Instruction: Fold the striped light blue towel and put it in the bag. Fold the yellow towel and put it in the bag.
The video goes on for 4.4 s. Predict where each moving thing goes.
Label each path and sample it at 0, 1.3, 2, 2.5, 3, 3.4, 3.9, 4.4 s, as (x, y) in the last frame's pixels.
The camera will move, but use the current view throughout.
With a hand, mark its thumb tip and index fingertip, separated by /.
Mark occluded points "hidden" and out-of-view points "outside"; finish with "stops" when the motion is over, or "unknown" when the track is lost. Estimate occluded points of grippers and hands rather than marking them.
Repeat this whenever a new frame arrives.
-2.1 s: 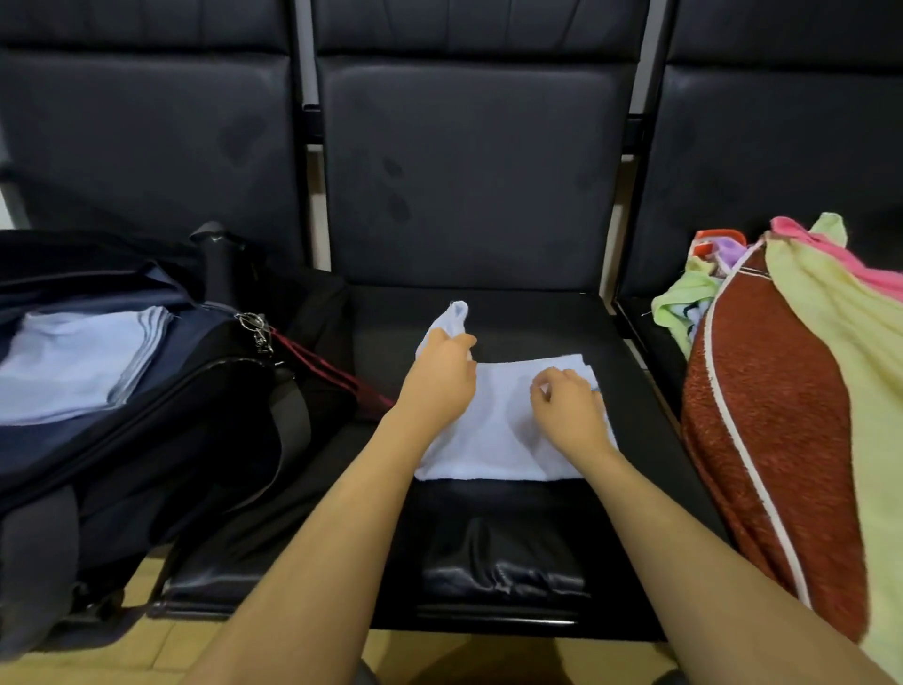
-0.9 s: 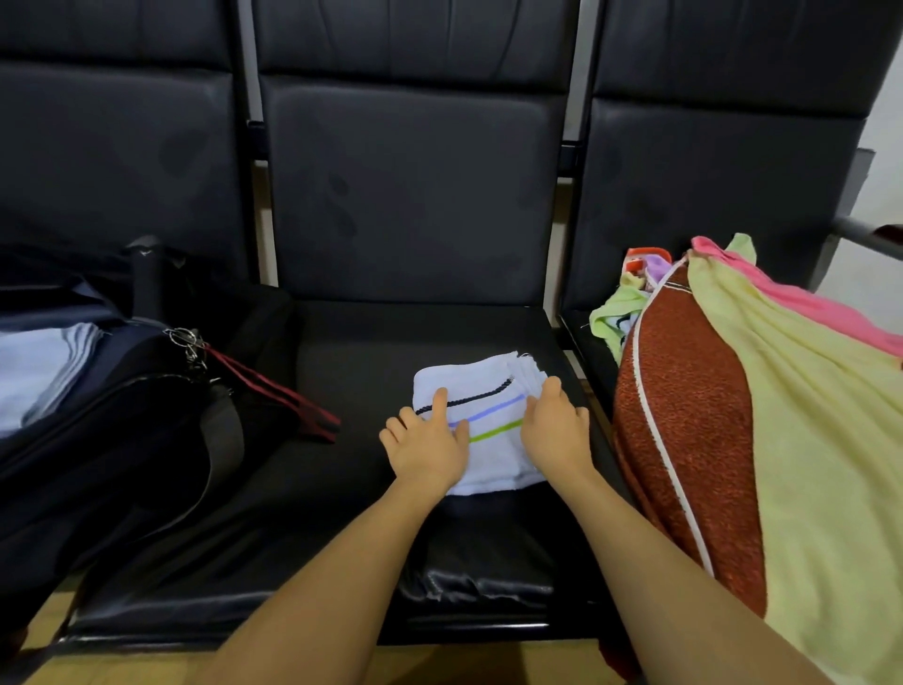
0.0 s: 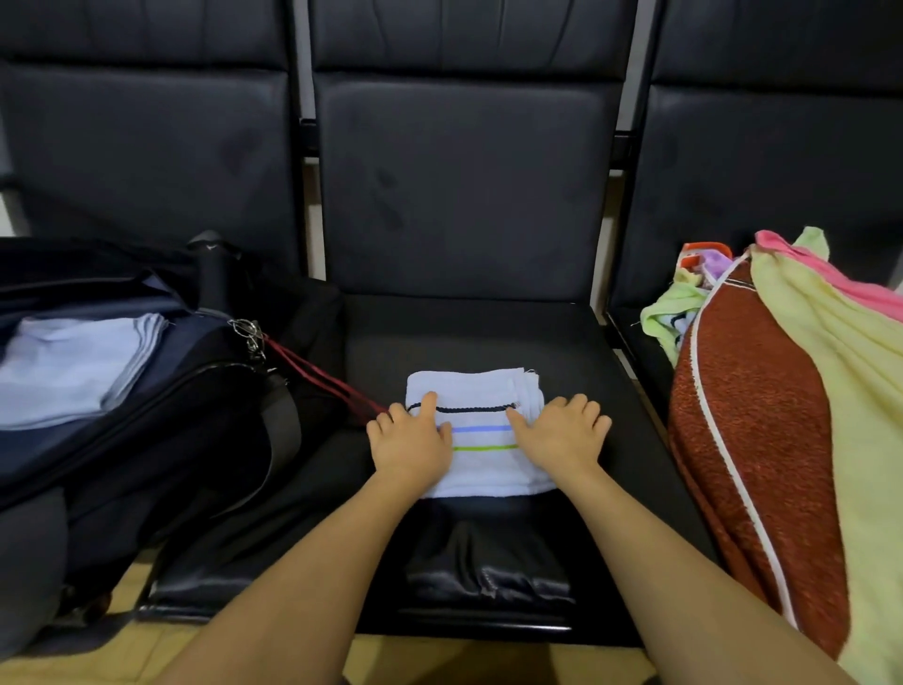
striped light blue towel: (478, 432) (196, 302) (208, 351) (214, 352) (217, 354) (217, 356) (164, 346) (164, 346)
left hand: (442, 420)/(427, 391) (82, 304)/(99, 262) (152, 370)/(152, 340) (210, 343)/(206, 305) (234, 341)/(235, 308) (233, 341)/(239, 315) (169, 274)/(173, 257) (536, 322)/(539, 303)
right hand: (515, 405)/(560, 408) (197, 262)/(197, 241) (235, 343)/(223, 301) (200, 305)/(201, 270) (250, 302)/(240, 277) (245, 271)/(240, 262) (248, 268)/(245, 254) (609, 311)/(598, 308)

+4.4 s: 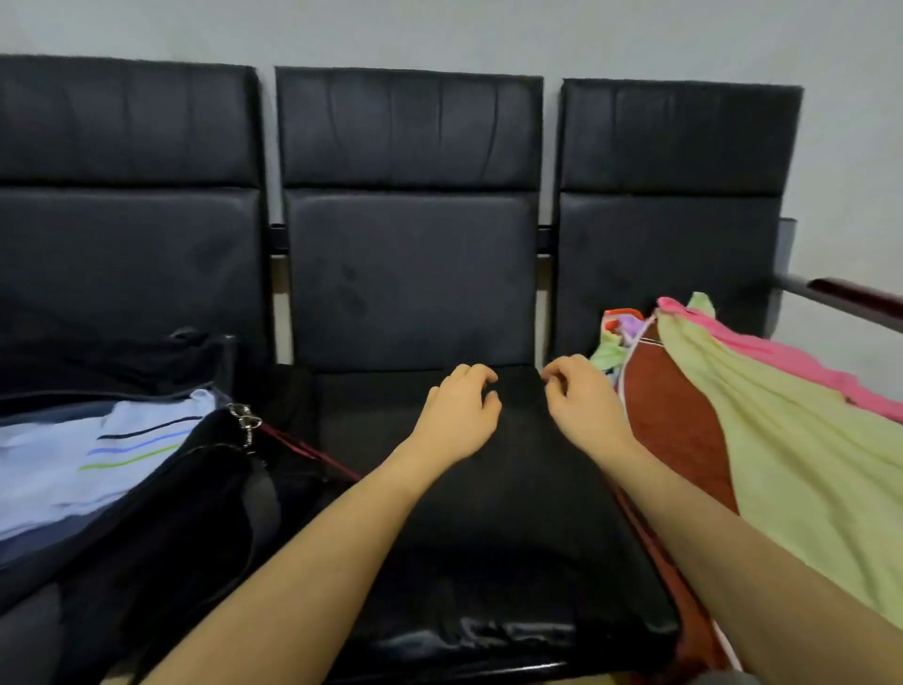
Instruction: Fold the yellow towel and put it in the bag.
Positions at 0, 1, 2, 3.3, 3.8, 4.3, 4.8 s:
yellow towel: (804, 459) outside (642, 493) (486, 489) (484, 490) (465, 489) (456, 489)
left hand: (495, 391)/(496, 374) (728, 391)/(750, 370) (531, 332)/(530, 309) (407, 473)/(397, 433) (397, 465)/(394, 458) (383, 432)/(412, 410) (405, 399)/(397, 425)
right hand: (552, 377)/(543, 374) (762, 378)/(757, 380) (553, 346)/(563, 346) (447, 460)/(452, 438) (476, 445)/(477, 458) (491, 384)/(489, 382) (440, 413)/(444, 398)

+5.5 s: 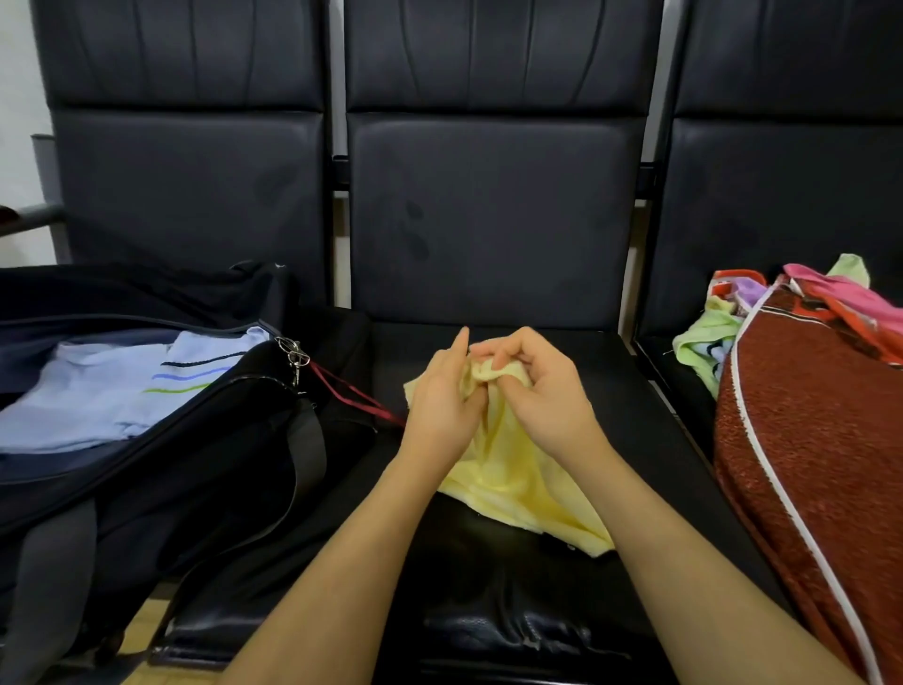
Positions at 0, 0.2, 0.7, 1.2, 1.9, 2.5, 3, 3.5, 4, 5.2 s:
yellow towel: (508, 466) (509, 463) (508, 455) (504, 458) (509, 429) (501, 325) (538, 330) (544, 288) (546, 341) (539, 339)
left hand: (482, 381)/(475, 331) (460, 367)/(475, 357) (448, 365)/(465, 341) (439, 364)/(449, 341) (351, 304)/(378, 268) (343, 107)/(349, 55) (297, 127)/(322, 77) (324, 76)/(299, 1) (307, 106)/(319, 58) (294, 152)/(321, 149)
right hand: (498, 377)/(492, 370) (506, 374)/(497, 375) (478, 370)/(476, 371) (511, 375)/(521, 393) (598, 273)/(576, 271) (755, 64)/(735, 34) (811, 83)/(811, 35) (841, 102)/outside (851, 111)/(854, 39) (830, 153)/(799, 162)

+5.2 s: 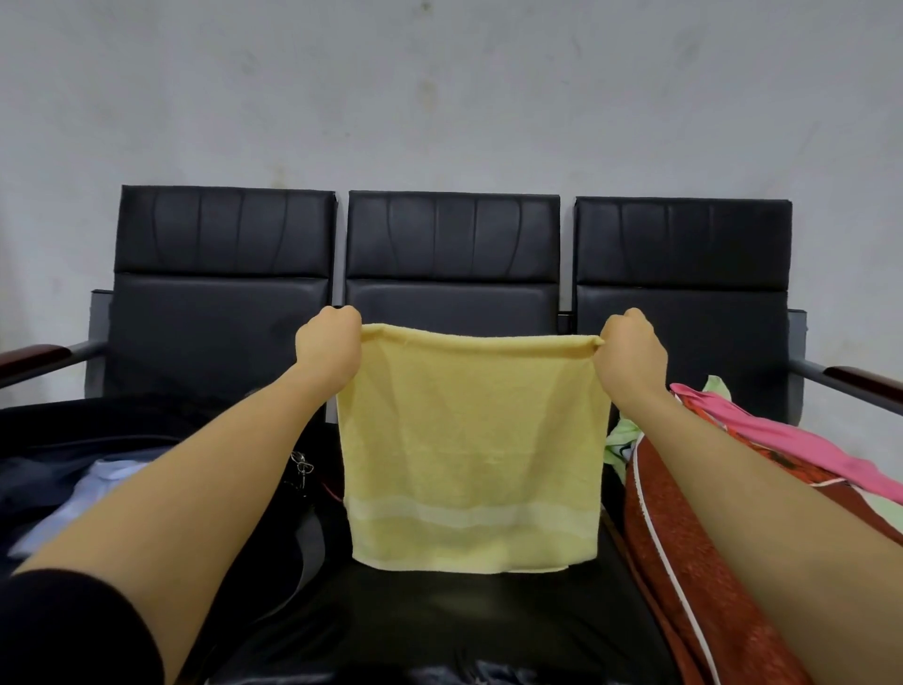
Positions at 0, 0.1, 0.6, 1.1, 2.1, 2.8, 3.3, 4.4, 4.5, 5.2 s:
yellow towel: (474, 449) (473, 445) (475, 426) (475, 468) (477, 443) (473, 542) (467, 539) (501, 546) (495, 548) (485, 547)
left hand: (327, 340)/(345, 342) (323, 335)/(343, 336) (319, 301)/(331, 293) (354, 371)/(364, 342) (366, 432)/(382, 417) (366, 497)/(367, 496) (387, 493)/(390, 469) (405, 540)/(410, 506) (400, 532)/(405, 504) (474, 500)/(478, 466)
right hand: (622, 342)/(608, 346) (625, 336)/(610, 331) (640, 304)/(630, 302) (607, 377)/(583, 358) (588, 409)/(579, 400) (566, 468)/(564, 474) (534, 473)/(538, 456) (494, 552)/(501, 518) (484, 553)/(492, 520) (529, 516)/(523, 535)

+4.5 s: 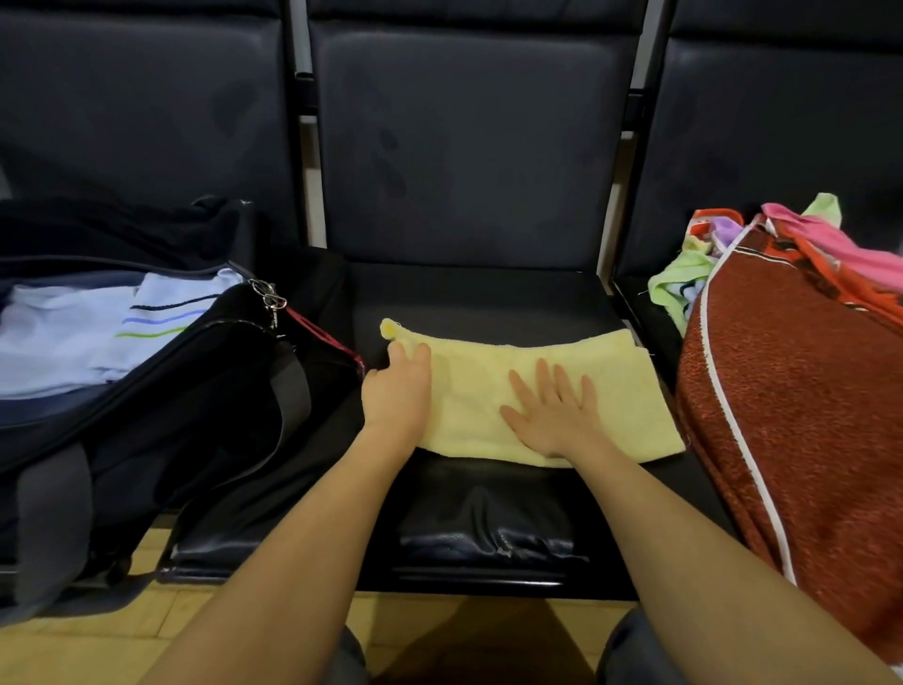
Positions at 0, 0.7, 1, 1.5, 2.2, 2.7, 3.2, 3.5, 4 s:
yellow towel: (519, 401) (508, 401) (519, 405) (503, 403) (402, 312) (44, 265) outside outside outside
left hand: (403, 381)/(409, 349) (498, 349)/(506, 306) (519, 378)/(522, 360) (484, 401)/(454, 370) (338, 295)/(345, 267) outside/(2, 221) outside outside outside
right hand: (504, 404)/(514, 368) (563, 366)/(553, 388) (556, 373)/(571, 375) (535, 392)/(582, 383) (441, 272)/(459, 255) (75, 205)/(113, 192) (51, 406)/(92, 378) (18, 416)/(1, 362) (10, 414)/outside

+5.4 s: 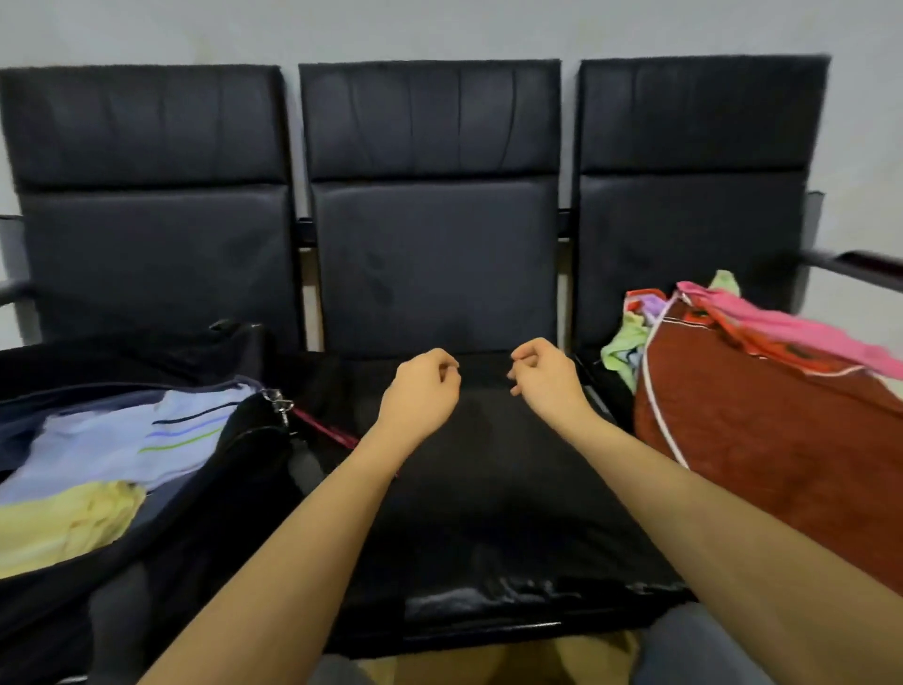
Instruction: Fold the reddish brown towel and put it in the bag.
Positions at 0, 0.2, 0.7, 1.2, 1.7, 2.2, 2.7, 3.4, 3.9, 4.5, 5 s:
reddish brown towel: (776, 431) (776, 431) (776, 431) outside outside (751, 414) (551, 450) (498, 446) (551, 451) (550, 448) (539, 452)
left hand: (448, 365)/(457, 363) (580, 357)/(587, 358) (655, 400)/(665, 382) (655, 403)/(659, 406) (634, 353)/(656, 348) (503, 380)/(513, 362) (417, 440)/(422, 429) (412, 432)/(421, 419) (465, 420)/(466, 412) (460, 390)/(463, 371) (461, 409)/(456, 407)
right hand: (520, 362)/(511, 355) (652, 368)/(637, 358) (668, 426)/(688, 423) (689, 417)/(685, 420) (678, 418)/(714, 364) (581, 397)/(567, 390) (514, 433)/(530, 417) (487, 424)/(491, 412) (570, 451)/(574, 439) (495, 392)/(476, 372) (475, 409)/(474, 413)

